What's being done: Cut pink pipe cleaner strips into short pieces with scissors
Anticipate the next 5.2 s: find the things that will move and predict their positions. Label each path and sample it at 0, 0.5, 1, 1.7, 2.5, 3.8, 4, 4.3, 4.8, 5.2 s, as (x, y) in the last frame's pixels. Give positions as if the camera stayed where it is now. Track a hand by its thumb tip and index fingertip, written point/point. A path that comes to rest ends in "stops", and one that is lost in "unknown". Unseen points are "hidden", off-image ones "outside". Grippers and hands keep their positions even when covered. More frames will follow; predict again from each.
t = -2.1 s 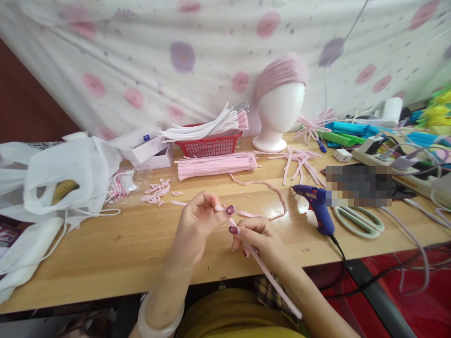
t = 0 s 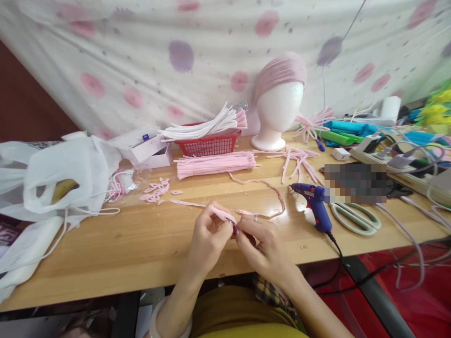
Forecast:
long pink pipe cleaner: (231, 221) (231, 224) (257, 243) (248, 252) (252, 262) (252, 275) (249, 268) (235, 253) (235, 248) (234, 258)
left hand: (233, 221)/(230, 223) (213, 204)/(212, 204) (223, 206)/(223, 198) (217, 200)/(221, 203) (231, 224)/(239, 227) (208, 230)/(212, 248) (209, 225)/(219, 232) (219, 207)/(223, 210) (212, 209)/(210, 208) (215, 218)/(212, 218)
right hand: (237, 229)/(249, 249) (234, 230)/(240, 249) (238, 224)/(244, 240) (230, 224)/(226, 243) (232, 223)/(245, 246) (231, 240)/(243, 248) (232, 238)/(244, 246) (223, 226)/(233, 244) (307, 223)/(328, 242) (334, 204)/(328, 212)

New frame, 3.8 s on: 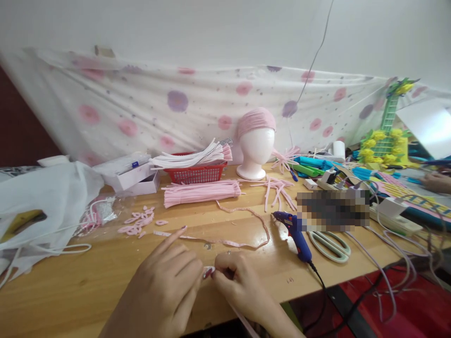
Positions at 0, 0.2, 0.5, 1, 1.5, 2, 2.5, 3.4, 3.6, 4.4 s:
long pink pipe cleaner: (241, 317) (238, 309) (224, 292) (223, 285) (222, 299) (222, 304) (194, 293) (215, 283) (205, 287) (207, 279)
white-handled scissors: (321, 239) (321, 239) (321, 239) (321, 239) (321, 239) (318, 235) (324, 206) (209, 237) stops
left hand: (197, 265)/(199, 288) (198, 260)/(208, 267) (208, 238)/(211, 242) (200, 242)/(198, 240) (203, 252)/(200, 251) (202, 257)/(199, 258) (200, 237)/(198, 227) (200, 225)/(203, 225) (201, 225)/(202, 225) (199, 224)/(200, 223)
right hand: (219, 277)/(231, 285) (220, 274)/(232, 283) (211, 260)/(221, 281) (290, 252)/(310, 272) (310, 231)/(307, 240) (324, 246)/(327, 247) (327, 223)/(319, 201) (216, 239)/(210, 224) (215, 240)/(211, 227) (215, 238)/(213, 232)

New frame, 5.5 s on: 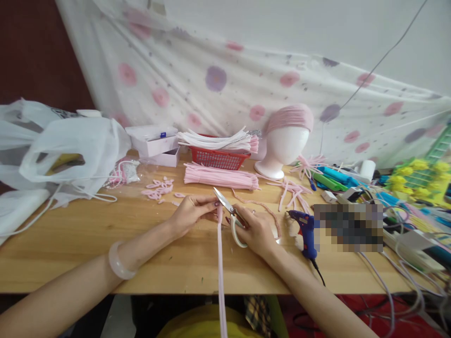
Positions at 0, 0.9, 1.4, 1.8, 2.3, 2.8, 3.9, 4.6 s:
long pink pipe cleaner: (221, 265) (227, 266) (225, 267) (223, 267) (223, 267) (219, 265) (208, 264) (216, 264)
white-handled scissors: (233, 214) (233, 215) (237, 214) (234, 214) (234, 214) (234, 213) (238, 217) (243, 212)

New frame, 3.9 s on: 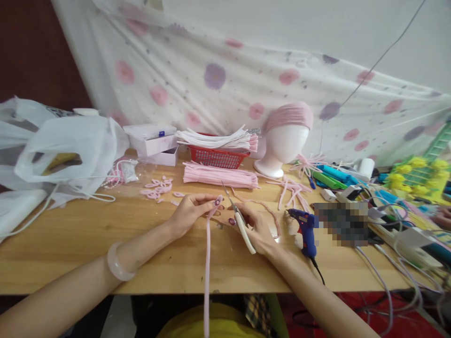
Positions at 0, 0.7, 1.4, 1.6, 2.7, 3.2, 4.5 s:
long pink pipe cleaner: (208, 263) (216, 263) (230, 267) (227, 265) (229, 270) (226, 271) (216, 274)
white-handled scissors: (237, 216) (243, 211) (249, 236) (250, 237) (251, 237) (251, 237) hidden
left hand: (220, 204)/(222, 199) (219, 200)/(221, 198) (228, 216)/(229, 218) (229, 218)/(230, 221) (228, 217)/(228, 221) (228, 216)/(230, 218) (232, 232)/(231, 236)
right hand: (230, 220)/(228, 214) (234, 216)/(233, 209) (244, 239)/(247, 232) (246, 241)/(247, 233) (249, 241)/(249, 232) (248, 239)/(248, 233) unknown

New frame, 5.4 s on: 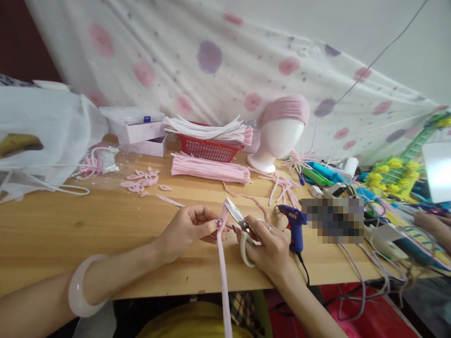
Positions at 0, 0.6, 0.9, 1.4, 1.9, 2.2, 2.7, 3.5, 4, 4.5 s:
long pink pipe cleaner: (223, 270) (228, 269) (177, 262) (160, 255) (227, 269) (231, 264) (215, 274) (225, 276) (182, 274) (186, 274)
white-handled scissors: (244, 228) (245, 227) (247, 228) (246, 228) (252, 225) (256, 221) (253, 222) (243, 232) (244, 231) (247, 228)
left hand: (226, 223)/(218, 225) (223, 220)/(219, 225) (224, 219)/(223, 225) (224, 222)/(222, 228) (221, 224)/(214, 227) (220, 231)/(216, 230) (225, 225)/(222, 216) (227, 224)/(222, 227) stops
right hand: (243, 229)/(243, 224) (244, 226)/(245, 224) (241, 228)/(244, 222) (244, 227)/(243, 227) (242, 226)/(248, 218) (244, 221)/(251, 211) (242, 226)/(247, 213) (237, 234)/(241, 233) (240, 232)/(240, 230) (243, 229)/(245, 229)

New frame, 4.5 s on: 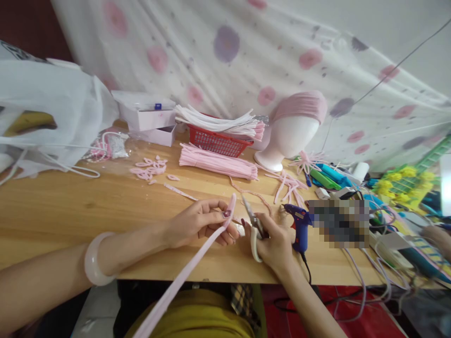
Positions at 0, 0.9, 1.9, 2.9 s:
long pink pipe cleaner: (194, 262) (220, 265) (200, 256) (191, 264)
right hand: (249, 225)/(251, 224) (242, 230)/(254, 237) (240, 237)/(254, 238) (242, 230)/(255, 237)

